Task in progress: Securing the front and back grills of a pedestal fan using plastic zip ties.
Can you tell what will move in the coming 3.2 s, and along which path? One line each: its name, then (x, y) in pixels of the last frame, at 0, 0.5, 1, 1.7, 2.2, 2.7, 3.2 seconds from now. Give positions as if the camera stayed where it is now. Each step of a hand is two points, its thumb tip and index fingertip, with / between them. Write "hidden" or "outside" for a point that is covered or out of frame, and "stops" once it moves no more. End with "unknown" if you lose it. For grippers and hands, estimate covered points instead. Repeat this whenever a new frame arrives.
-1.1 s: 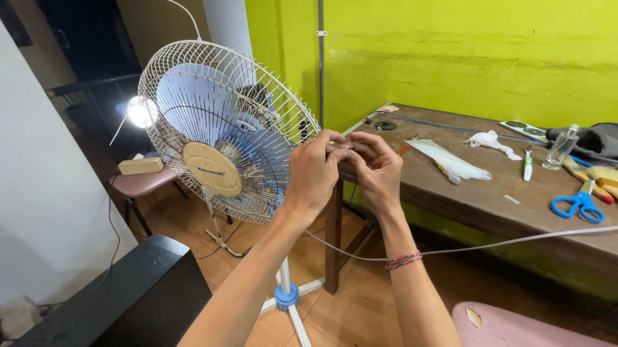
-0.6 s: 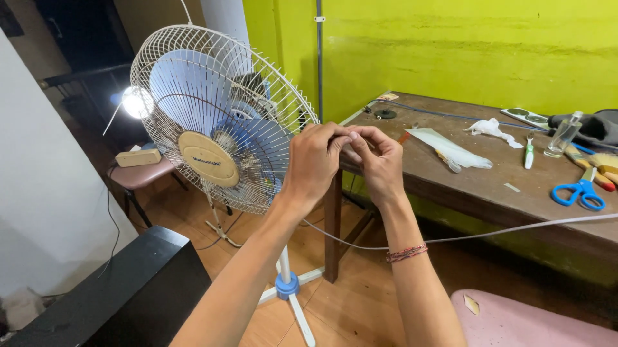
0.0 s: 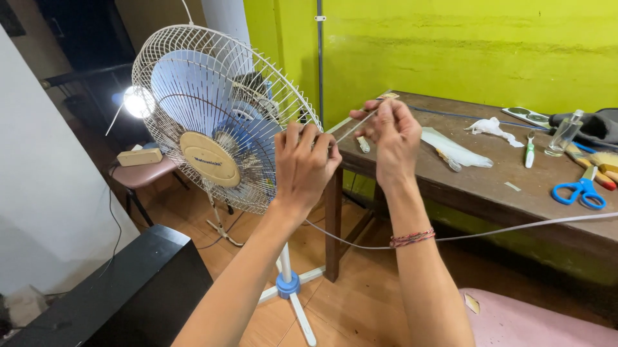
white plastic zip tie: (355, 126) (355, 122) (370, 131) (370, 122) (374, 122) (368, 129) (368, 136)
left hand: (328, 143)/(329, 146) (321, 142)/(321, 143) (322, 144)/(320, 153) (325, 145)/(322, 149) (325, 146)/(322, 153) (319, 156)/(321, 155) (279, 224)/(283, 216)
right hand: (386, 103)/(374, 108) (369, 113)/(370, 93) (345, 134)/(336, 137) (347, 124)/(337, 129) (352, 124)/(342, 130) (351, 133)/(346, 131) (319, 199)/(314, 189)

